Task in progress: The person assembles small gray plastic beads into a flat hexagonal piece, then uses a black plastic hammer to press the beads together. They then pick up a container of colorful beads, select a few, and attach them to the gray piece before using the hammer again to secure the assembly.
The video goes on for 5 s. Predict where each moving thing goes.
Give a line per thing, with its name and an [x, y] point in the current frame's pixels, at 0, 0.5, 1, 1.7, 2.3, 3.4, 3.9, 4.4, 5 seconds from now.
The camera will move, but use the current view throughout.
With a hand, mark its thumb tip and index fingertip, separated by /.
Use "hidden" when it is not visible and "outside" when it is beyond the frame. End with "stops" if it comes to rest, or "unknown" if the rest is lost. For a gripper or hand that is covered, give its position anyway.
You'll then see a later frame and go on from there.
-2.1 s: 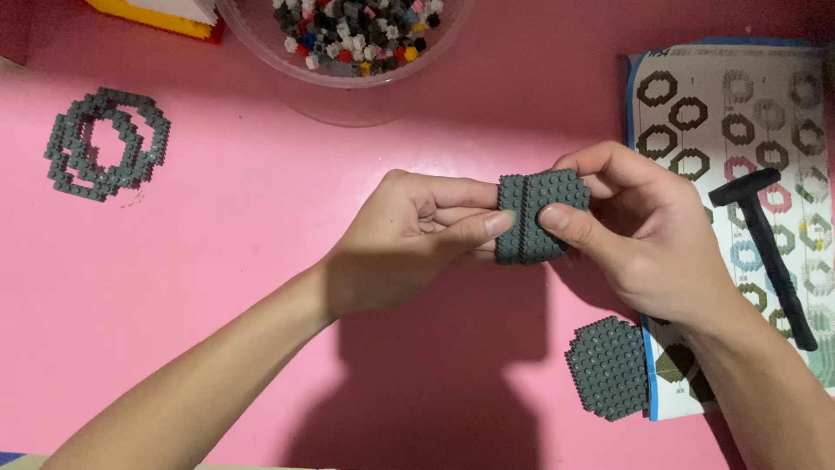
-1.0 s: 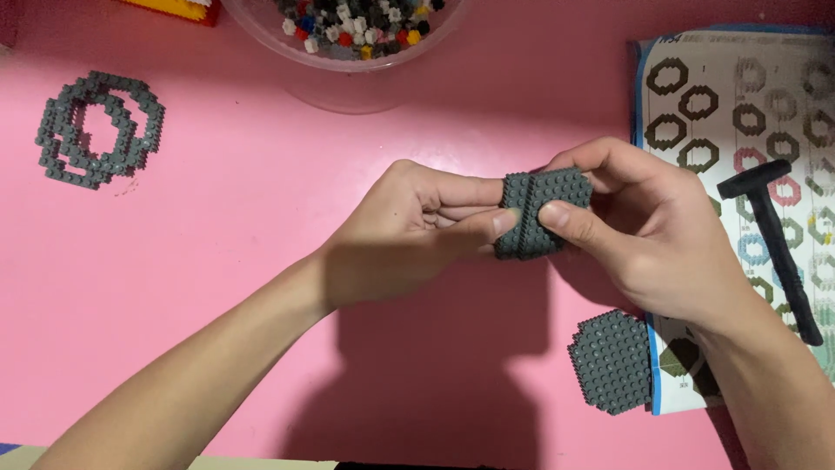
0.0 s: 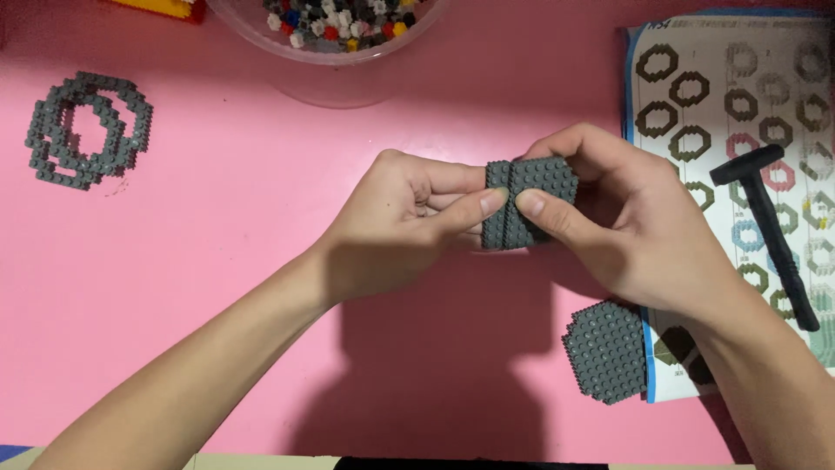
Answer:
left hand: [501, 197]/[480, 244] [504, 192]/[517, 222] [503, 192]/[534, 196] [501, 195]/[530, 209] [499, 195]/[533, 210] [499, 194]/[491, 243] [500, 199]/[520, 233] [499, 198]/[492, 246] [502, 207]/[443, 250]

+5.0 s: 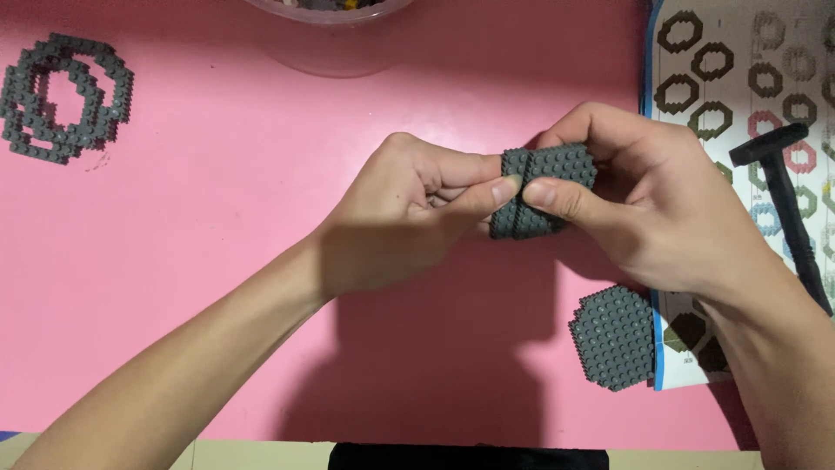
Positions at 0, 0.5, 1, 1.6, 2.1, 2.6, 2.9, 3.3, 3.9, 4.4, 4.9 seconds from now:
gray studded bead plate with a squared edge: [540, 191] [538, 196] [544, 194] [542, 189] [545, 193] [545, 192] [543, 193] [543, 194] [543, 194] [563, 171] [557, 152]
left hand: [514, 183]/[449, 230] [509, 183]/[446, 227] [510, 187]/[468, 227] [511, 176]/[482, 224] [517, 170]/[501, 227] [518, 164]/[493, 230] [516, 165]/[475, 225] [514, 165]/[491, 226] [512, 181]/[453, 230] [532, 188]/[493, 226] [515, 167]/[538, 169]
right hand: [526, 191]/[536, 176] [523, 198]/[535, 186] [525, 206]/[540, 175] [529, 183]/[529, 167] [532, 184]/[536, 174] [533, 187]/[534, 176] [531, 187]/[537, 177] [530, 186]/[541, 179] [523, 190]/[535, 189] [549, 158]/[554, 153] [531, 192]/[527, 159]

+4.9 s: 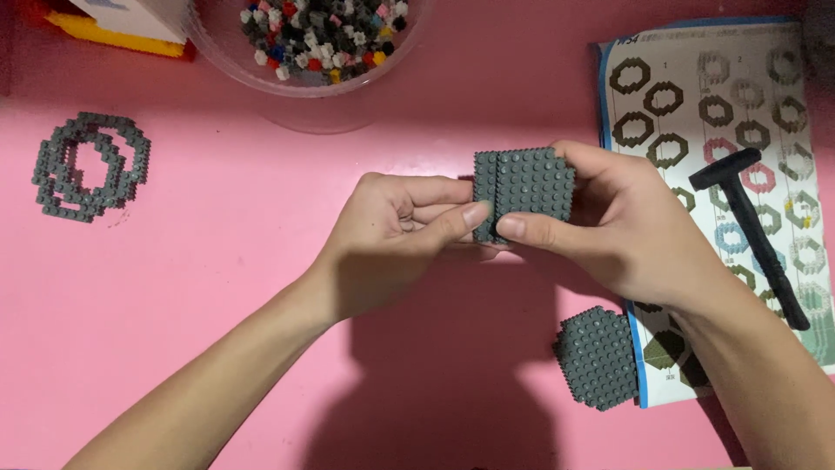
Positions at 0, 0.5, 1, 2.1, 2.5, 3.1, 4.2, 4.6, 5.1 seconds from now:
gray studded bead plate with a squared edge: [522, 195] [521, 195] [520, 224] [509, 220] [505, 219] [505, 220] stops
black plastic hammer: [754, 234] [754, 234] [755, 228] [674, 278] [673, 283] [620, 252] [591, 251] [598, 257] [619, 278]
left hand: [484, 210]/[508, 209] [487, 213]/[510, 222] [482, 232]/[483, 216] [513, 262]/[506, 219] [513, 260]/[503, 217] [498, 248]/[501, 220] [486, 236]/[493, 233] [493, 234]/[494, 234] [518, 268]/[493, 159]
right hand: [501, 231]/[497, 201] [498, 230]/[497, 210] [731, 219]/[758, 184] [698, 335]/[690, 323] [691, 339]/[694, 321] [647, 308]/[641, 296] [623, 297]/[624, 286] [624, 299]/[627, 280] [647, 335]/[641, 316]

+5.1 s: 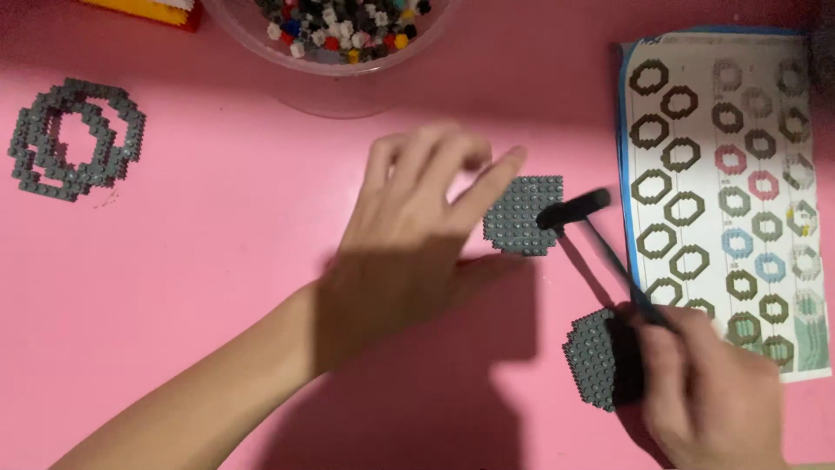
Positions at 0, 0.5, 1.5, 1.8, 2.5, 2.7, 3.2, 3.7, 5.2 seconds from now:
gray studded bead plate with a squared edge: [523, 214] [523, 215] [525, 213] [520, 212] [523, 213] [519, 214] [514, 204] [514, 204] [537, 186]
black plastic hammer: [624, 278] [588, 298] [679, 302] [626, 299] [588, 300] [590, 281] [604, 248] [630, 237] [742, 185]
left hand: [541, 263]/[516, 149] [532, 274]/[508, 176] [532, 266]/[511, 161] [525, 263]/[509, 156] [527, 278]/[508, 165] [524, 262]/[507, 159] [510, 257]/[472, 161] [510, 255]/[476, 162] [513, 242]/[527, 134]
right hand: [653, 335]/[646, 316] [629, 348]/[611, 327] [711, 360]/[683, 338] [660, 350]/[649, 336] [630, 348]/[612, 328] [626, 333]/[615, 314] [642, 299]/[629, 287] [665, 295]/[652, 279] [682, 220]/[741, 157]

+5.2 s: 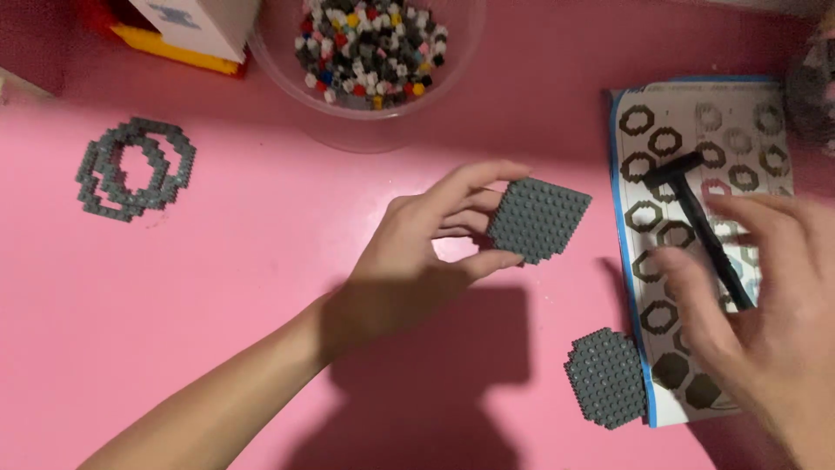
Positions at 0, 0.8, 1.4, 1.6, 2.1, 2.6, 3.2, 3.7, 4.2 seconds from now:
gray studded bead plate with a squared edge: [538, 219] [523, 219] [527, 235] [551, 267] [558, 285] [565, 271] [564, 267] [552, 237] [557, 231]
left hand: [517, 267]/[528, 175] [522, 245]/[513, 221] [521, 266]/[511, 233] [542, 287]/[548, 272] [537, 308]/[540, 275] [537, 321]/[554, 219] [534, 302]/[551, 221] [523, 284]/[531, 199] [531, 286]/[535, 196]
right hand: [668, 249]/[715, 196] [582, 223]/[581, 204] [683, 140]/[700, 132] [694, 133]/[706, 125] [589, 270]/[591, 260] [593, 233]/[589, 252] [594, 221]/[580, 233] [596, 248]/[577, 199] [582, 270]/[574, 182]

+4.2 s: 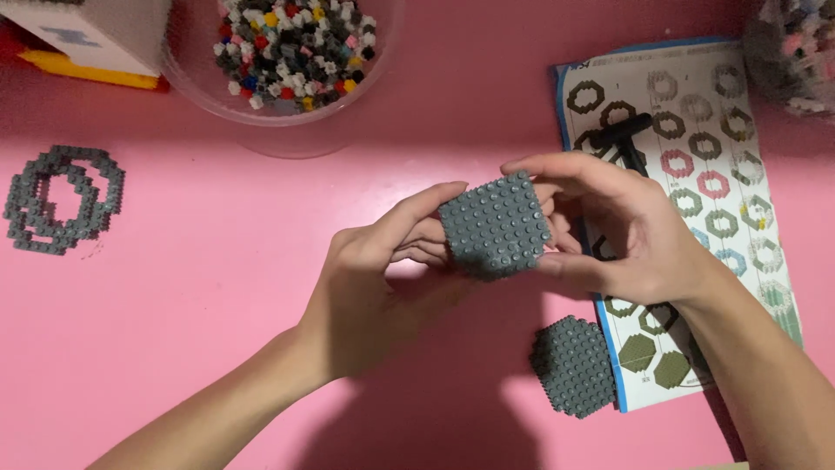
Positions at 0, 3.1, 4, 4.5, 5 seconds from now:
right hand: [529, 263]/[511, 171] [557, 237]/[558, 238] [559, 240]/[557, 240] [557, 240]/[559, 241] [556, 236]/[552, 236]

